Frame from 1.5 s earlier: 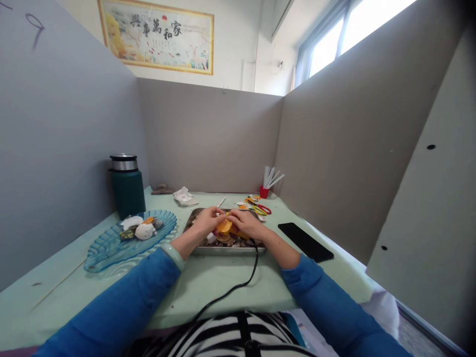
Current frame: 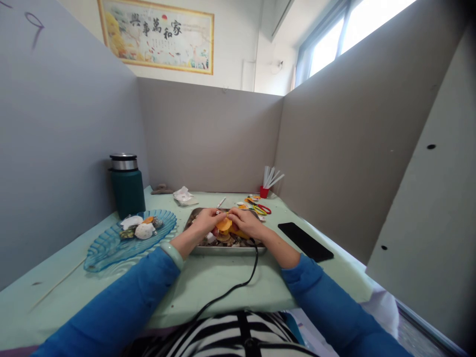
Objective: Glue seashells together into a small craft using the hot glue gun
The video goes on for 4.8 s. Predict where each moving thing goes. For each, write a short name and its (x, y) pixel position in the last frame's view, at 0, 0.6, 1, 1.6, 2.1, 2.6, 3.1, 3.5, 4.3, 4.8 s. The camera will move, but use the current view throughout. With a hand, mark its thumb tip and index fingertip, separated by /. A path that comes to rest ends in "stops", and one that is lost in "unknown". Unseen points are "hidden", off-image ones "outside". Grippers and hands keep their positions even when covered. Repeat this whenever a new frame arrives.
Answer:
left hand: (228, 215)/(226, 220) (228, 213)/(225, 221) (218, 203)/(219, 211) (222, 201)/(224, 212) (228, 213)/(227, 218) (231, 211)/(229, 220) (230, 213)/(228, 222) stops

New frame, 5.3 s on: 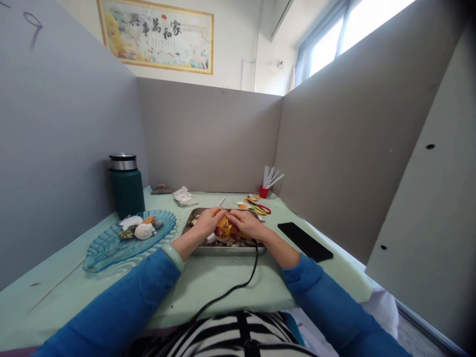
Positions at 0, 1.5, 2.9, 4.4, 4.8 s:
left hand: (227, 212)/(227, 221) (228, 212)/(228, 221) (230, 216)/(229, 222) (224, 209)/(225, 218) (218, 206)/(219, 214)
right hand: (229, 216)/(230, 225) (229, 214)/(234, 224) (230, 215)/(232, 223) (229, 215)/(233, 221) (229, 235)/(237, 222)

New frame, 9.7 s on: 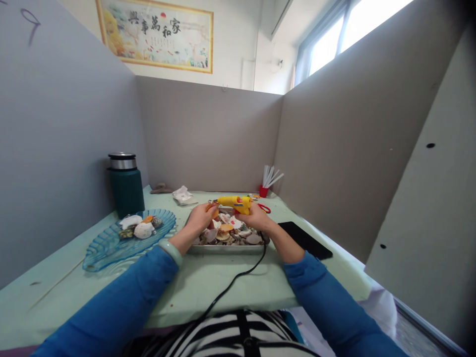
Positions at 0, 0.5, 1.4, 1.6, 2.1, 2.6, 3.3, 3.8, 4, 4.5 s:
yellow hot glue gun: (237, 202) (237, 203) (237, 204) (237, 204) (236, 206) (236, 208) (232, 223) stops
orange seashell craft: (214, 212) (214, 212) (213, 212) (213, 212) (213, 212) (211, 210) (213, 209) (219, 213) (223, 218) (224, 220)
left hand: (218, 206)/(218, 214) (217, 205)/(217, 213) (218, 204)/(218, 211) (218, 204)/(218, 211) (218, 208)/(218, 212) (214, 205)/(215, 209) (216, 204)/(216, 210) (225, 208)/(225, 215) (230, 211)/(229, 218) (230, 213)/(229, 223)
right hand: (237, 217)/(234, 215) (238, 217)/(234, 215) (238, 217)/(234, 215) (238, 218)/(233, 216) (237, 219)/(232, 216) (236, 218)/(237, 217) (232, 234)/(238, 224) (232, 213)/(238, 217) (229, 216)/(232, 218) (231, 214)/(236, 224)

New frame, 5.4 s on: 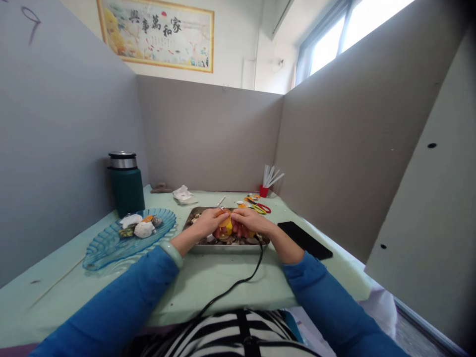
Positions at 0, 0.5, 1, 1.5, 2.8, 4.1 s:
left hand: (231, 215)/(229, 223) (231, 214)/(229, 222) (225, 204)/(223, 211) (225, 206)/(224, 213) (230, 213)/(228, 222) (227, 209)/(226, 217)

